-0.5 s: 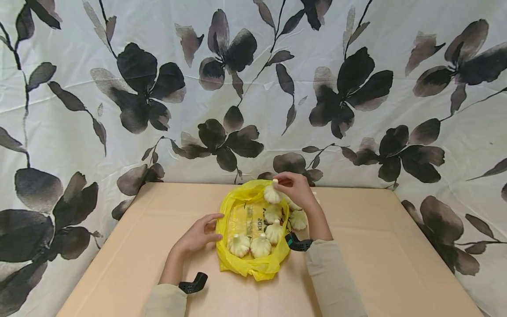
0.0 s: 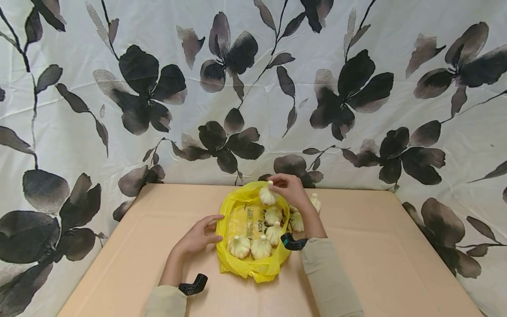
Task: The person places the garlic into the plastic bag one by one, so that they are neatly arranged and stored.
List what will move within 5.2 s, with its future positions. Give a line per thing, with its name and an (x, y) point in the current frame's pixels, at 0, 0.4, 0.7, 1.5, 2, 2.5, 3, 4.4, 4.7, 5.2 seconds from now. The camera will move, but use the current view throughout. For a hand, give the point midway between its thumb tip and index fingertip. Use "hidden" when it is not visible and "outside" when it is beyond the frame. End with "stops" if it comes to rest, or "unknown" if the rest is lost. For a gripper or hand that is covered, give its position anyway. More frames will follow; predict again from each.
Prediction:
white garlic bulb: (268, 195) (265, 196) (263, 196) (260, 201) stops
right hand: (267, 184) (264, 184) (262, 185) (258, 191) (258, 193) (259, 188) (263, 190) (284, 194) (289, 196) (295, 201)

